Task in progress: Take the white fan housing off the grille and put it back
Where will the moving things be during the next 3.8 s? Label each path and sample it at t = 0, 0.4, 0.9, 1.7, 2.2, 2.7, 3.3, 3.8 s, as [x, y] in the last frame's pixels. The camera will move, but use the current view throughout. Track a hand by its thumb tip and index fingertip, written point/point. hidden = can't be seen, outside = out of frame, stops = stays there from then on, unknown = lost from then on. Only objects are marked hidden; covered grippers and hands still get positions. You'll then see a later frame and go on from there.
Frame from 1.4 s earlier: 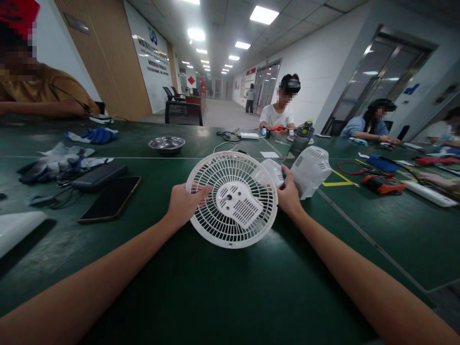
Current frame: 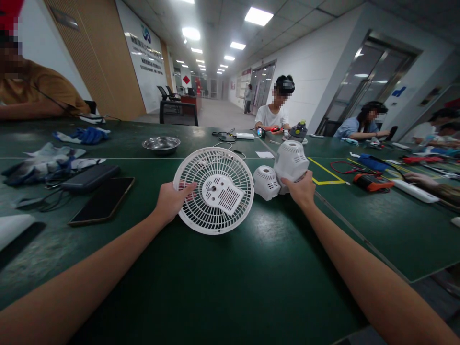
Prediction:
right hand: [284, 177]/[302, 171] [282, 180]/[300, 175] [278, 181]/[297, 178] [279, 187]/[291, 182] [285, 179]/[307, 165] unknown

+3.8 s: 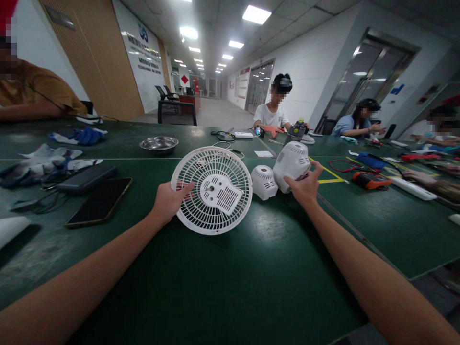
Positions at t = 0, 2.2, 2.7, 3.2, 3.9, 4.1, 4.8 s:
white vented fan housing: [264, 182] [291, 184] [290, 183] [289, 181] hidden hidden hidden
white vented fan housing with QR sticker: hidden hidden hidden [320, 146] [260, 172] [256, 178] [251, 176]
stack of white fan housings: [291, 166] [306, 164] [305, 164] [302, 167] [299, 170] stops
right hand: [286, 176]/[310, 162] [307, 167]/[333, 152] [306, 167]/[330, 151] [308, 165]/[336, 149] [262, 185]/[276, 172] [255, 191]/[266, 179] [242, 190]/[225, 202]

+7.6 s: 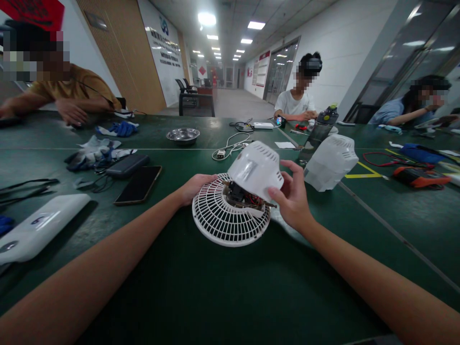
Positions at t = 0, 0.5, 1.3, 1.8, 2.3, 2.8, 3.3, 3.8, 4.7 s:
white vented fan housing with QR sticker: [257, 171] [246, 184] [249, 186] [250, 183] [248, 182] [245, 180] [244, 186] stops
left hand: [218, 179]/[223, 182] [219, 180]/[223, 182] [219, 178]/[225, 181] [229, 193]/[239, 179] [238, 199]/[242, 180] [236, 196]/[240, 177] [236, 210]/[242, 174] stops
right hand: [267, 189]/[279, 164] [254, 208]/[261, 174] [257, 206]/[262, 173] [259, 202]/[263, 172] [257, 202]/[261, 169] [255, 197]/[258, 165] [252, 208]/[257, 168] stops

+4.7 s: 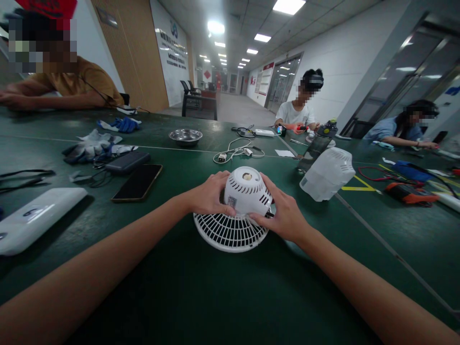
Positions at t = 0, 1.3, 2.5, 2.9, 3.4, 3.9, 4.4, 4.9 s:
white round fan grille with motor: [231, 226] [244, 220] [242, 208] [238, 203] [254, 188] [252, 191] [240, 186] [240, 186]
white vented fan housing with QR sticker: [247, 192] [250, 194] [260, 183] [266, 180] [275, 181] [290, 173] [291, 182] [291, 182]
left hand: [235, 216]/[246, 182] [236, 224]/[247, 172] [218, 174]/[221, 177] [205, 165]/[219, 168] [230, 178]/[229, 178] [231, 181]/[228, 181] [222, 179]/[220, 178] [221, 179]/[220, 178]
right hand: [252, 215]/[261, 171] [261, 219]/[259, 178] [275, 198]/[280, 168] [268, 203]/[278, 170] [277, 188]/[266, 190] [282, 186]/[293, 167] [312, 176]/[327, 160] [310, 183]/[333, 178]

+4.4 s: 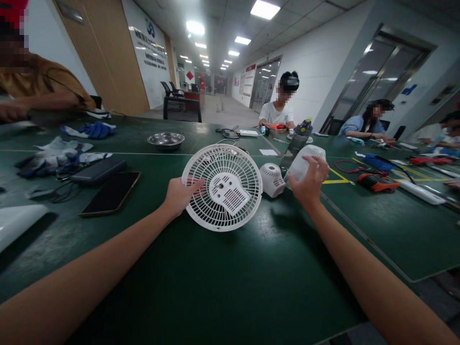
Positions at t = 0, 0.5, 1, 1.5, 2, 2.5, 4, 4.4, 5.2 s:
white vented fan housing with QR sticker: [272, 179] [272, 179] [272, 179] [286, 178] [289, 181] [290, 182] hidden hidden hidden
stack of white fan housings: [306, 166] [303, 166] [291, 155] [303, 157] [306, 162] [306, 162] [300, 168] stops
left hand: [204, 182]/[202, 182] [203, 182]/[202, 182] [203, 182]/[202, 182] [204, 181]/[203, 181] [204, 181]/[202, 181] [204, 181]/[202, 181] [204, 181]/[203, 181] [203, 181]/[203, 181] [183, 165]/[197, 177]
right hand: [291, 173]/[303, 157] [291, 180]/[312, 173] [278, 170]/[297, 162] [291, 171]/[312, 163] [305, 167]/[321, 162] [310, 165]/[323, 160] [257, 186]/[267, 174] [260, 185]/[265, 173] [249, 190]/[252, 182]

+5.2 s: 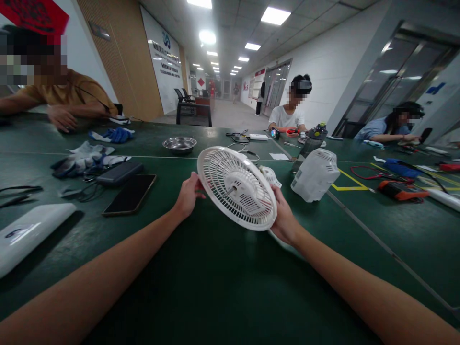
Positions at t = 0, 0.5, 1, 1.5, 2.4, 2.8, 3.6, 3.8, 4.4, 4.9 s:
white round fan grille with motor: [236, 189] [226, 214] [228, 214] [228, 215] [228, 232] [228, 232] [229, 231] [238, 229] stops
white vented fan housing: [270, 178] [270, 178] [265, 182] [258, 178] [246, 198] [245, 198] [247, 198] [245, 200] [246, 203] [245, 205]
left hand: [197, 170]/[209, 182] [211, 183]/[212, 189] [212, 183]/[211, 191] [213, 183]/[212, 189] [233, 212]/[234, 194] [232, 213]/[235, 193] [230, 213]/[235, 190] [233, 222]/[239, 174] [237, 223]/[240, 178] [235, 225]/[239, 177]
right hand: [262, 196]/[264, 188] [253, 212]/[259, 191] [268, 193]/[278, 174] [274, 187]/[275, 174] [255, 215]/[258, 178] [252, 218]/[257, 177] [249, 222]/[254, 176] [253, 224]/[254, 181] [256, 225]/[251, 185] [254, 228]/[249, 186]

